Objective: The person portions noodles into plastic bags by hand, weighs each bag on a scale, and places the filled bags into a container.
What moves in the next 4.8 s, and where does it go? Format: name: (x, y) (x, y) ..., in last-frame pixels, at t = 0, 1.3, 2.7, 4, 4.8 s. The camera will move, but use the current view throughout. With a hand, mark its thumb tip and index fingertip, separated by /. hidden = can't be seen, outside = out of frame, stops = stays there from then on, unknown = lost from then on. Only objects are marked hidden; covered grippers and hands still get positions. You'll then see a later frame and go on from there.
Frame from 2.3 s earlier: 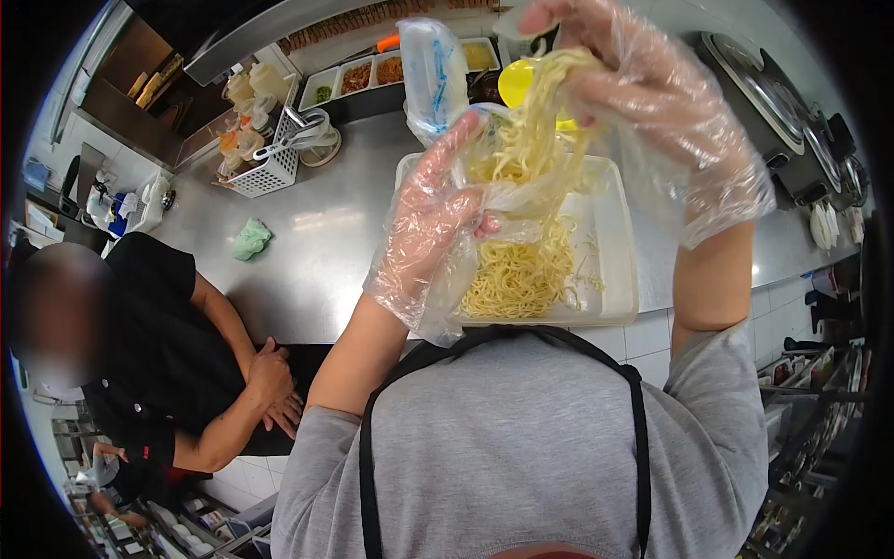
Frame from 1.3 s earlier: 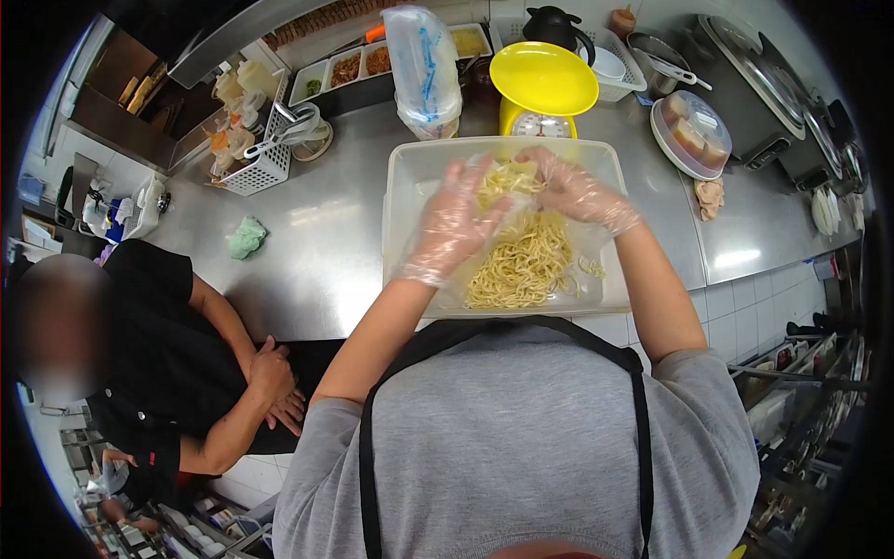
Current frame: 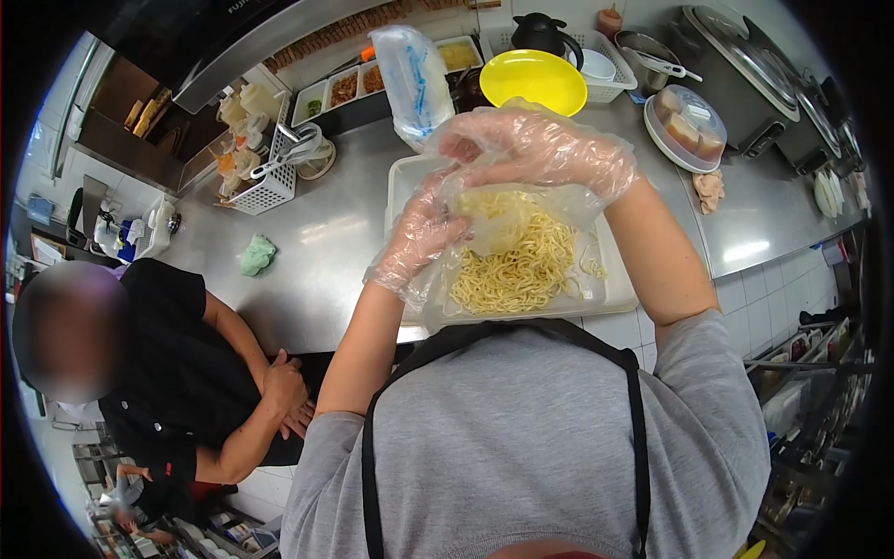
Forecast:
clear plastic bag of noodles: (493, 219) (489, 214) (549, 69) stops
handful of yellow noodles: hidden hidden hidden (545, 183) (633, 62)
left hand: (467, 223)/(464, 171) (454, 221)/(450, 163) (535, 47)/(512, 16) (517, 53)/outside (560, 241)/(568, 216)
right hand: (476, 187)/(450, 149) (515, 125)/(497, 114) (540, 242)/(538, 219) (556, 186)/(552, 162) outside

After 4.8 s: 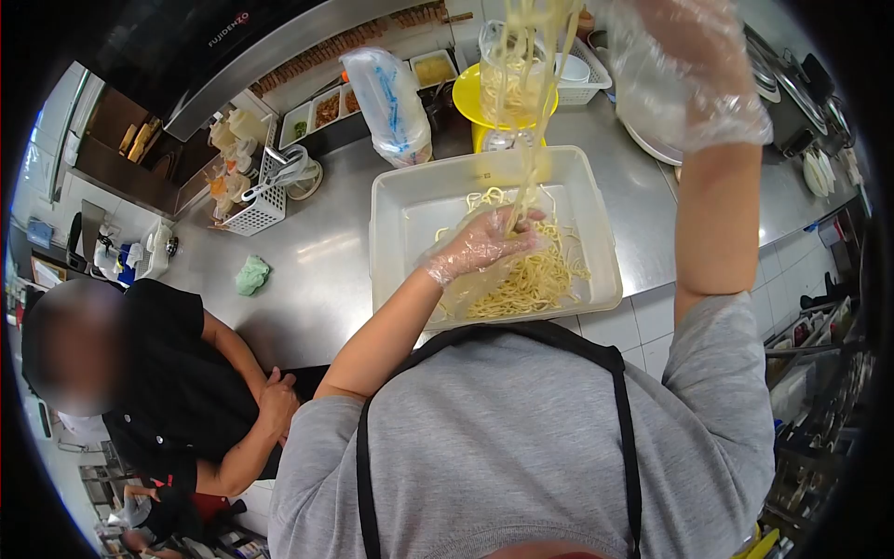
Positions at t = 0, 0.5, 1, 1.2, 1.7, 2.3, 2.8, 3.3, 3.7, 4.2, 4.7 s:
clear plastic bag of noodles: (513, 78) (513, 78) (513, 78) (513, 78) (510, 87) (492, 189) (484, 225) stops
handful of yellow noodles: (542, 56) (613, 24) (641, 14) (651, 0) outside outside outside outside outside (400, 73) (485, 215)

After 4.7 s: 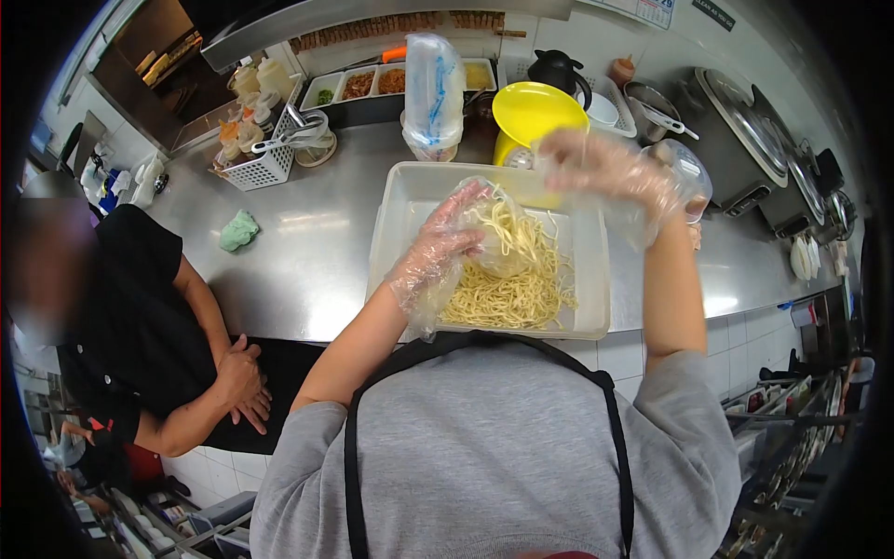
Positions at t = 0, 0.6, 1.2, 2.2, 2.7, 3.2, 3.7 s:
clear plastic bag of noodles: (500, 235) (514, 240) (503, 236) (567, 91) (561, 100) stops
left hand: (483, 237)/(480, 185) (503, 254)/(495, 194) (489, 244)/(486, 184) (557, 47)/(550, 28) (563, 82)/(542, 52) (561, 110)/(523, 44) (515, 260)/(497, 186)
right hand: (545, 198)/(541, 158) (526, 192)/(531, 174) (535, 235)/(521, 192) (529, 252)/(533, 248) (530, 256)/(533, 244) (551, 223)/(549, 216) (541, 263)/(536, 245)

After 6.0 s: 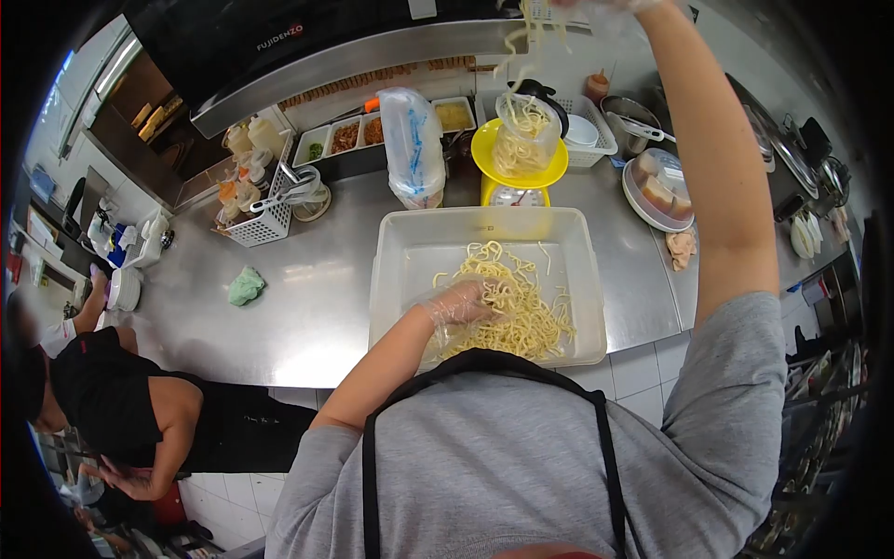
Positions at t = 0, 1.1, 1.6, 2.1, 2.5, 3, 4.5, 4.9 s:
handful of yellow noodles: hidden hidden hidden hidden hidden hidden (542, 227) (574, 130)
left hand: (501, 319)/(507, 289) (498, 320)/(507, 289) (500, 321)/(509, 290) (488, 305)/(501, 259) (542, 126)/(530, 115) (516, 114)/(508, 105) (545, 93)/(497, 50) (555, 263)/(553, 228)
right hand: outside (508, 105)/(501, 84) (545, 88)/(543, 71) (551, 152)/(522, 79) (551, 138)/(530, 112) (572, 99)/(562, 88) (557, 202)/(554, 191) (601, 81)/(591, 62)

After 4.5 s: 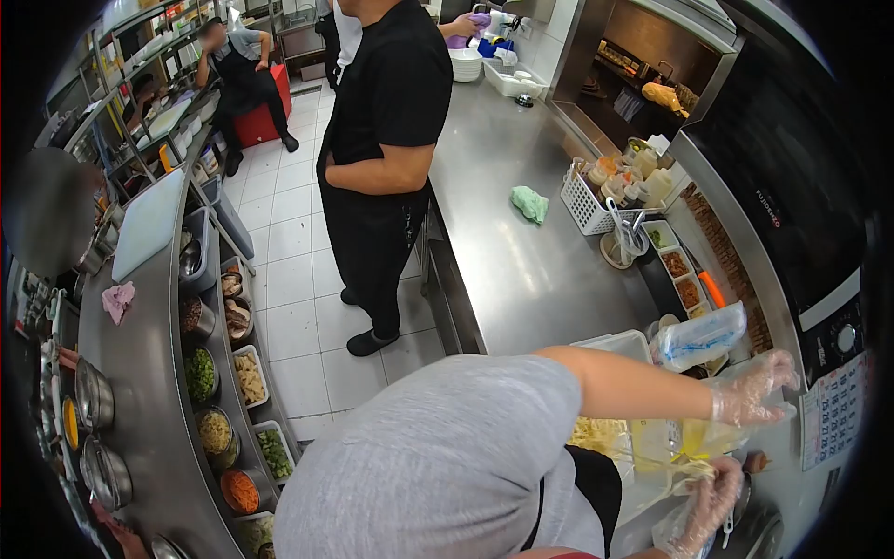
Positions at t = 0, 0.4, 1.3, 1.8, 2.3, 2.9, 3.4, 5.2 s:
handful of yellow noodles: (684, 468) (752, 461) (787, 441) (787, 426) (786, 414) (754, 425) hidden hidden
left hand: (768, 431)/(788, 386) (650, 487)/(670, 475) (586, 449)/(604, 444) unknown
right hand: (705, 471)/(711, 466) (785, 462)/(793, 451) unknown

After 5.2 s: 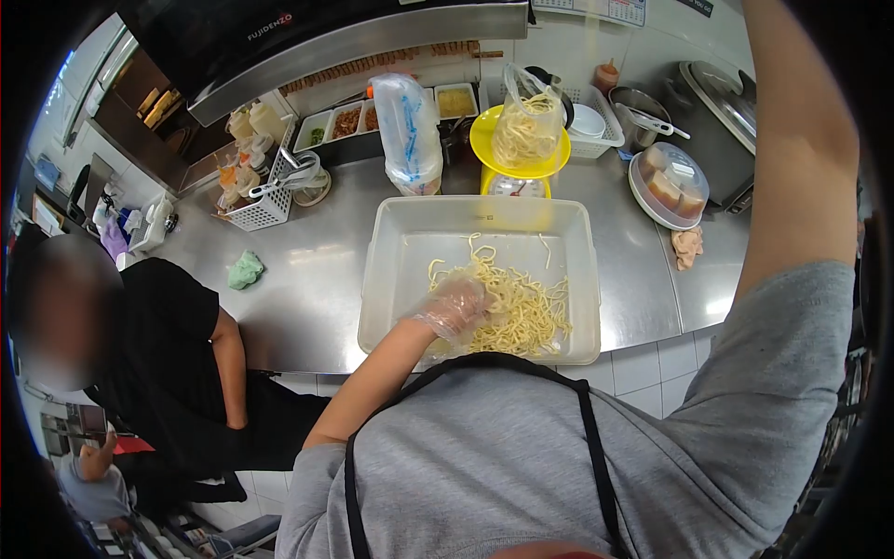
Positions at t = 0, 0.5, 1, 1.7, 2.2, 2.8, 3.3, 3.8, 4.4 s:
handful of yellow noodles: hidden hidden hidden hidden hidden (550, 210) (552, 114) (549, 50) (542, 78)

